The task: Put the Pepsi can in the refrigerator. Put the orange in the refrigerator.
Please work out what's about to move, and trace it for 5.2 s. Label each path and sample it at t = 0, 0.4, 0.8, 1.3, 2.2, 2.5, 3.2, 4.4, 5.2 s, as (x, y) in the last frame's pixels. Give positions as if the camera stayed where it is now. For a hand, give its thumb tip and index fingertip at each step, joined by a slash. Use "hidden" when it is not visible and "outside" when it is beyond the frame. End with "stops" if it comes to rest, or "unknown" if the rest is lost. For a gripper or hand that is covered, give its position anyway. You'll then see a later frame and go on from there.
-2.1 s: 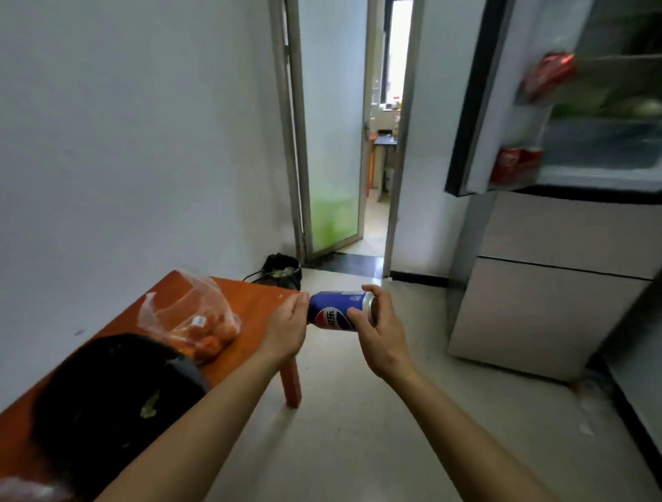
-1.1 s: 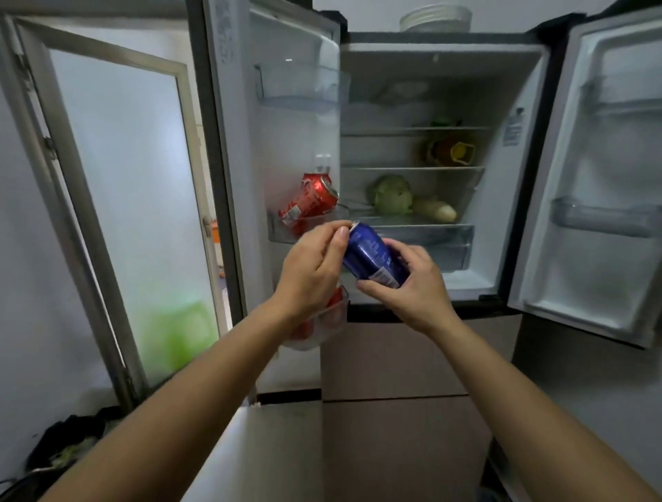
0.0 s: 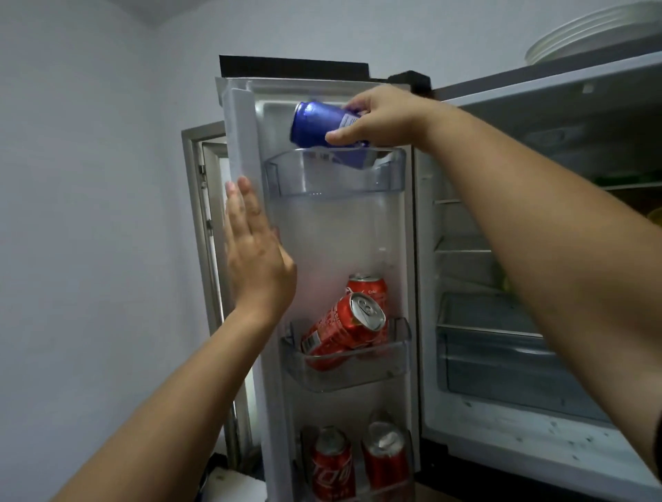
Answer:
blue Pepsi can: (331, 130) (326, 172) (329, 170) (329, 170) hidden hidden hidden hidden hidden
left hand: (268, 229)/(236, 176) (266, 233)/(236, 179) (268, 241)/(241, 196) (277, 394)/(268, 351) unknown
right hand: (330, 141)/(337, 130) (327, 166)/(326, 161) (358, 184)/(377, 138) (369, 340)/(384, 297) unknown

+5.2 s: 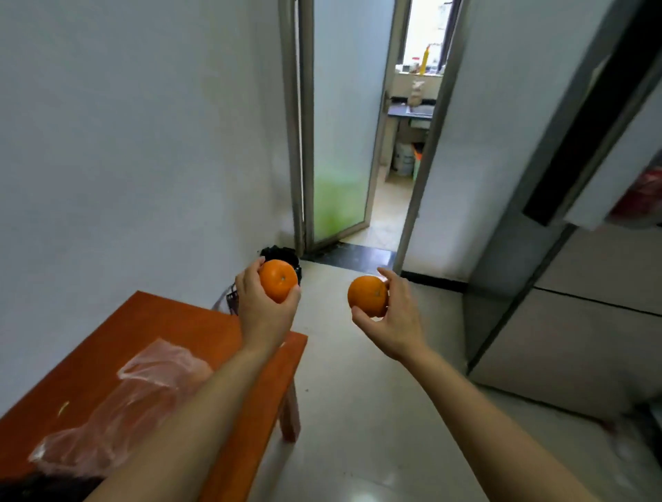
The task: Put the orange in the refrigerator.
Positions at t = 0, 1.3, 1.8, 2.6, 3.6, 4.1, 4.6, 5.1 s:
orange: (277, 279) outside outside outside outside outside stops
orange: (367, 295) outside outside outside outside outside stops
left hand: (299, 286)/(265, 258) outside outside outside outside outside outside outside
right hand: (351, 310)/(377, 270) outside outside outside outside outside outside outside

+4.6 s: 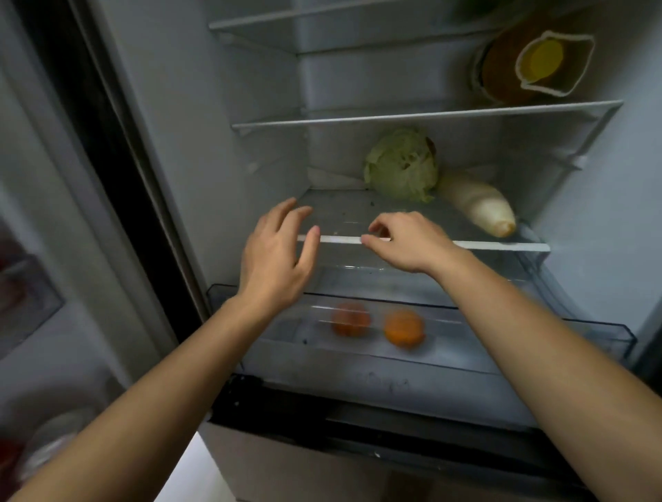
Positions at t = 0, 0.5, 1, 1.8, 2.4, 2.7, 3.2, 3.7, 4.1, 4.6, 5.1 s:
left hand: (314, 229)/(306, 213) outside unknown
right hand: (362, 236)/(371, 232) (115, 369)/(165, 310) unknown

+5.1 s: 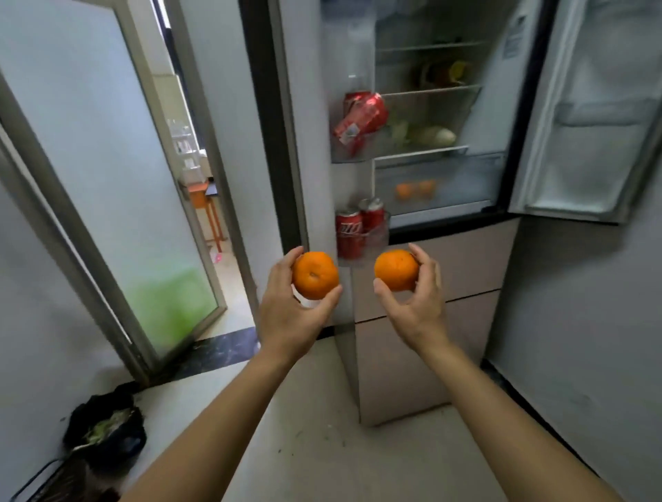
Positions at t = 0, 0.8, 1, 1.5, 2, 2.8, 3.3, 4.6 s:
orange: (314, 274) (442, 137) (439, 128) (414, 167) (413, 182) stops
orange: (396, 269) (496, 141) (487, 125) (439, 165) (438, 183) stops
left hand: (342, 291)/(302, 248) (457, 140)/(434, 121) (454, 130)/(433, 115) (422, 166)/(409, 163) (410, 166)/(407, 165) (405, 186)/(389, 187) outside outside
right hand: (376, 282)/(410, 246) (484, 140)/(509, 124) (474, 127)/(495, 112) (438, 165)/(444, 162) (430, 162)/(426, 163) (401, 164)/(400, 153) (223, 415)/(199, 353) outside

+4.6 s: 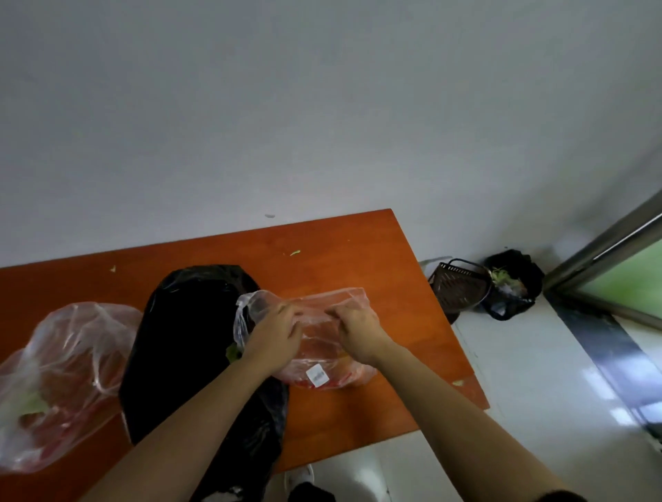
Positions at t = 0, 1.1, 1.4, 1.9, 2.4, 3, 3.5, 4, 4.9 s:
orange: hidden (356, 373) (353, 358) (344, 305) (444, 209) hidden hidden hidden hidden
orange: hidden (391, 348) (379, 353) (375, 305) (573, 273) hidden hidden hidden hidden
clear plastic bag with white label: (313, 342) (366, 355) (363, 348) (346, 343) (346, 343) hidden hidden hidden hidden
left hand: (301, 320)/(302, 313) (373, 383)/(356, 375) (355, 372)/(350, 367) (359, 330)/(348, 293) (466, 232)/(450, 177) unknown
right hand: (343, 324)/(328, 310) (392, 365)/(394, 331) (393, 368)/(384, 346) (376, 325)/(377, 279) (537, 283)/(605, 244) unknown

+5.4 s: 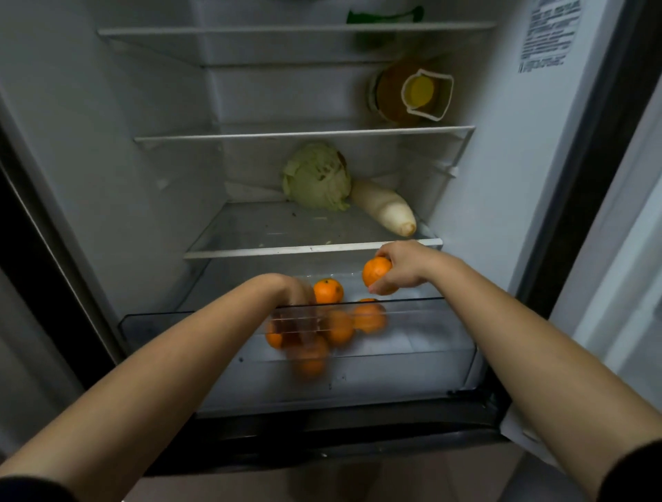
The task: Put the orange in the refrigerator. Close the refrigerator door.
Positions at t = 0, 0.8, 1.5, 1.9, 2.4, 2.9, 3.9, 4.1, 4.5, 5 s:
orange: (309, 357) (309, 299) (309, 299) (309, 299) (309, 299) (309, 299) (309, 299) (309, 299) (309, 299) hidden
clear refrigerator drawer: (321, 357) (321, 357) (316, 293) (315, 287) (295, 310) stops
refrigerator door with paper sheet: (615, 300) (615, 300) (615, 300) (615, 300) (615, 300) (615, 300) outside outside (528, 191) (471, 169)
left hand: (310, 344)/(305, 335) (270, 296)/(260, 290) (257, 294)/(272, 252) (277, 295)/(277, 244) (327, 331)/(322, 298) outside outside outside/(507, 337) (351, 446)/(364, 356) (333, 315)/(317, 273)
right hand: (369, 292)/(377, 264) (370, 259)/(373, 249) (356, 282)/(357, 244) (353, 283)/(355, 242) (435, 344)/(446, 307) outside outside outside outside/(462, 483) (393, 453)/(382, 383)

